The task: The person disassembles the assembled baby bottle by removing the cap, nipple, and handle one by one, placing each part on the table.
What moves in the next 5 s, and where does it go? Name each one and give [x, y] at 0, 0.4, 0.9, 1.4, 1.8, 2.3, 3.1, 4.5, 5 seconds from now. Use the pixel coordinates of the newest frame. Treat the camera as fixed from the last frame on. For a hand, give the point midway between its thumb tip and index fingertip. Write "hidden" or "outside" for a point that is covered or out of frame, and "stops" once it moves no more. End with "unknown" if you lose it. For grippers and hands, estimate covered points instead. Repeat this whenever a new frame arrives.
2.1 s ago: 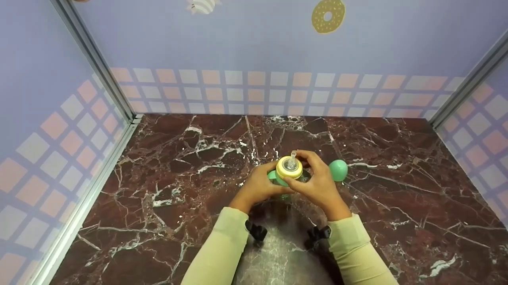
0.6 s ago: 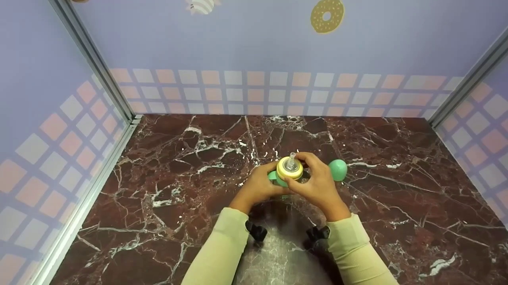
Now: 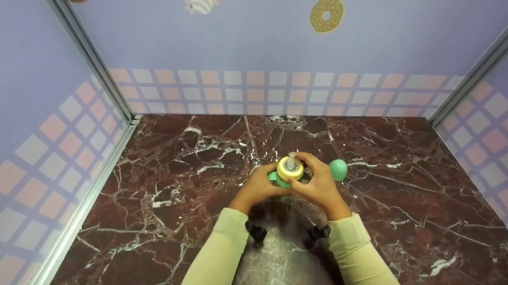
yellow collar with clear nipple: [291, 168] [292, 166] [304, 162] [313, 162] [315, 163] [316, 166] [314, 172] stops
right hand: [287, 164] [289, 162] [300, 159] [310, 159] [311, 160] [312, 163] [311, 170] stops

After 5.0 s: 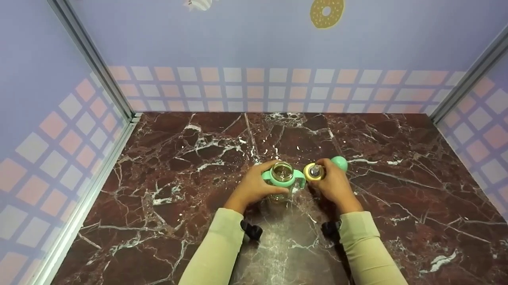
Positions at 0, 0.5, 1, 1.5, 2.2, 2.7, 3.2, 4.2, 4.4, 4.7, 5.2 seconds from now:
right hand: [311, 170] [310, 167] [310, 163] [304, 163] [292, 173] [292, 172] [294, 169] [296, 170] [296, 170] [297, 165] [298, 165]

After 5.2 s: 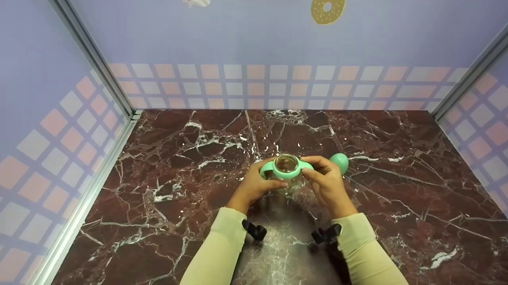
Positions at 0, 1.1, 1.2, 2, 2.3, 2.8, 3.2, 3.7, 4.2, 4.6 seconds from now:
green bottle handle ring: [287, 167] [287, 166] [288, 165] [290, 159] [302, 152] [318, 140] [332, 138] [349, 142] [352, 149] [355, 152]
right hand: [299, 161] [300, 162] [301, 161] [304, 156] [315, 150] [330, 142] [342, 140] [356, 144] [358, 151] [361, 155]

